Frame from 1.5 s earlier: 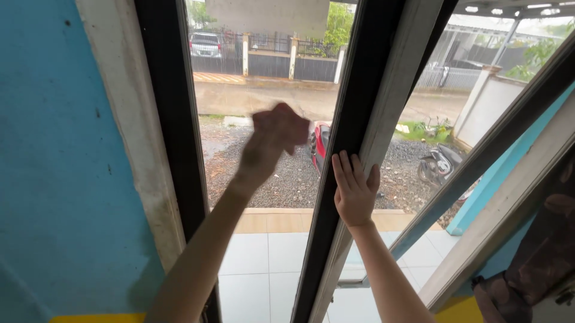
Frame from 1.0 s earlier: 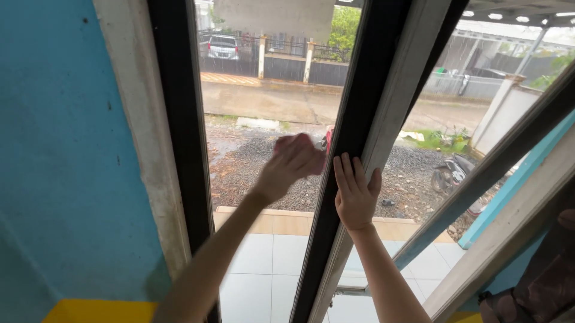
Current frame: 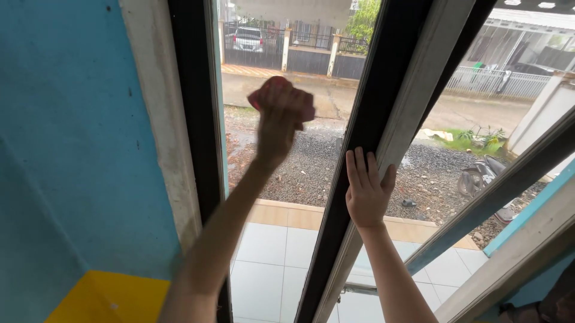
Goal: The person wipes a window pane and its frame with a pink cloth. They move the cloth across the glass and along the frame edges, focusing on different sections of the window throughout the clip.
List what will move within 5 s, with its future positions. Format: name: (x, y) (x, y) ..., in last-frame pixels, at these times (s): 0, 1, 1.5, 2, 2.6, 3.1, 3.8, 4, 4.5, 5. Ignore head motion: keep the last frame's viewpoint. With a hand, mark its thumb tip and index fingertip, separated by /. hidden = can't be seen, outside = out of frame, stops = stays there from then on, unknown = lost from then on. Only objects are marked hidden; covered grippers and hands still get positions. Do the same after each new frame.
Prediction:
pink cloth: (282, 99) (309, 146) (323, 123) (306, 156) (287, 142) (276, 117) (285, 140) (291, 151) (309, 201) (289, 248)
left hand: (306, 118)/(305, 102) (320, 151)/(327, 141) (337, 133)/(345, 119) (316, 166)/(329, 154) (285, 153)/(305, 144) (290, 143)/(287, 115) (306, 160)/(303, 138) (309, 170)/(308, 149) (312, 208)/(317, 197) (291, 251)/(285, 245)
right hand: (358, 171)/(347, 152) (357, 172)/(348, 152) (356, 171)/(346, 149) (355, 178)/(345, 155) (357, 185)/(345, 162) (360, 188)/(349, 166) (359, 183)/(348, 160) (358, 184)/(346, 161) (331, 231)/(332, 212) (301, 258)/(303, 245)

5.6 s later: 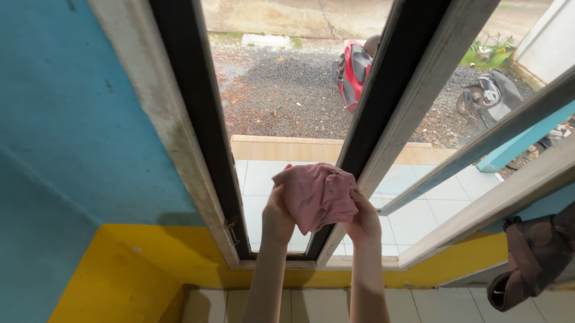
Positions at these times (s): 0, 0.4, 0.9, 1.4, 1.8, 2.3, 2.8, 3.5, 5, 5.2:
pink cloth: (317, 196) (335, 199) (310, 196) (311, 178) (347, 166) (299, 142) (304, 178) (288, 152) (343, 139) (342, 105)
left hand: (285, 184)/(294, 167) (315, 194)/(319, 188) (299, 188)/(302, 181) (293, 191)/(317, 196) (275, 167)/(272, 148) (252, 139)/(250, 119) (252, 138)/(252, 120) (252, 142)/(254, 123) (257, 139)/(263, 119) (256, 139)/(260, 118)
right hand: (349, 192)/(347, 180) (343, 190)/(338, 177) (324, 207)/(310, 188) (310, 196)/(314, 177) (336, 173)/(353, 165) (271, 155)/(287, 125) (294, 185)/(289, 169) (271, 163)/(271, 141) (327, 136)/(342, 117) (325, 107)/(336, 87)

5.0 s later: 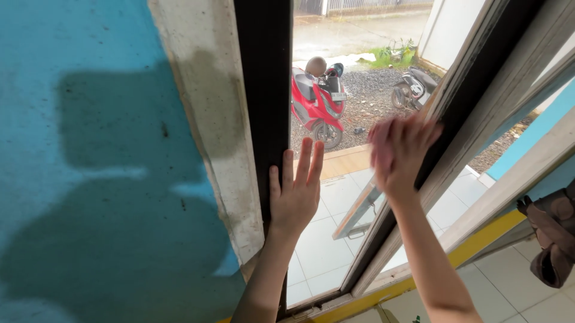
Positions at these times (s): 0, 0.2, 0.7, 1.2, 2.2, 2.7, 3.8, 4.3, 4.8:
pink cloth: (398, 144) (394, 106) (351, 218) (424, 71) (445, 104) (355, 215) (381, 189) (337, 161) (408, 132)
left hand: (315, 170)/(322, 142) (313, 170)/(319, 142) (313, 172)/(319, 142) (314, 170)/(317, 142) (310, 175)/(314, 148) (309, 175)/(312, 145) (308, 172)/(311, 145) (302, 176)/(302, 149) (300, 175)/(304, 146)
right hand: (377, 146)/(389, 120) (369, 113)/(382, 86) (340, 235)/(330, 215) (413, 81)/(435, 47) (408, 120)/(431, 79) (346, 228)/(331, 213) (379, 194)/(370, 194) (326, 165)/(316, 148) (396, 144)/(401, 116)

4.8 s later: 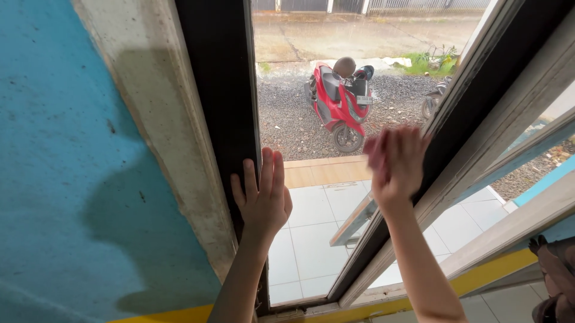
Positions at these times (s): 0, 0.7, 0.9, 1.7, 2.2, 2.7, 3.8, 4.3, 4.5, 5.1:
pink cloth: (392, 153) (345, 215) (379, 170) (366, 190) (320, 176) (384, 164) (380, 122) (357, 204) (400, 143) (337, 218)
left hand: (276, 180)/(281, 154) (278, 180)/(282, 153) (278, 180)/(282, 153) (276, 181)/(283, 155) (279, 182)/(284, 155) (276, 183)/(282, 156) (272, 185)/(280, 157) (273, 188)/(279, 159) stops
right hand: (378, 163)/(387, 135) (335, 216)/(323, 206) (363, 177)/(374, 157) (366, 187)/(357, 176) (315, 182)/(303, 161) (368, 171)/(381, 146) (360, 150)/(378, 111) (381, 194)/(356, 194) (378, 160)/(395, 125) (340, 221)/(324, 212)

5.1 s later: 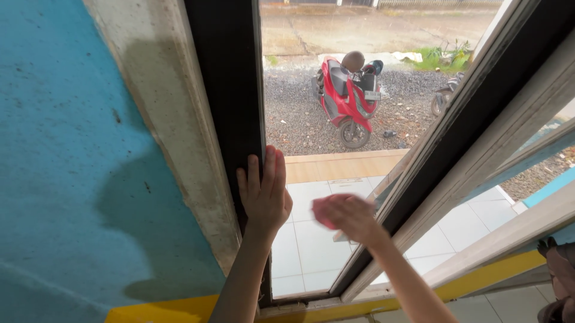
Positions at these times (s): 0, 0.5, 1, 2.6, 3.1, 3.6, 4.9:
pink cloth: (340, 211) (350, 133) (342, 224) (344, 140) (373, 194) (313, 187) (375, 197)
right hand: (343, 214)/(327, 205) (346, 152)/(351, 117) (340, 231)/(330, 214) (330, 151)/(331, 125) (394, 189)/(375, 187) (290, 185)/(288, 179) (387, 190)/(367, 206)

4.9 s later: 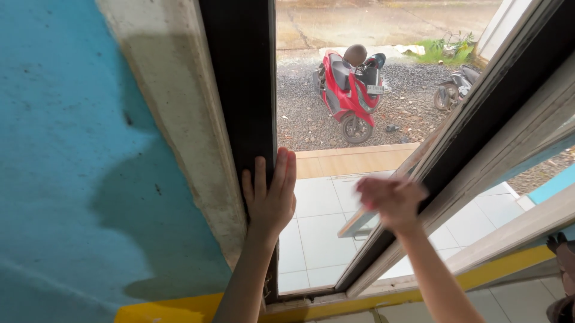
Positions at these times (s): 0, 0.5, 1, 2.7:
pink cloth: (386, 193) (322, 178) (415, 162) (397, 167)
right hand: (398, 187)/(377, 203) (333, 179)/(324, 171) (402, 162)/(410, 145) (376, 177)/(382, 154)

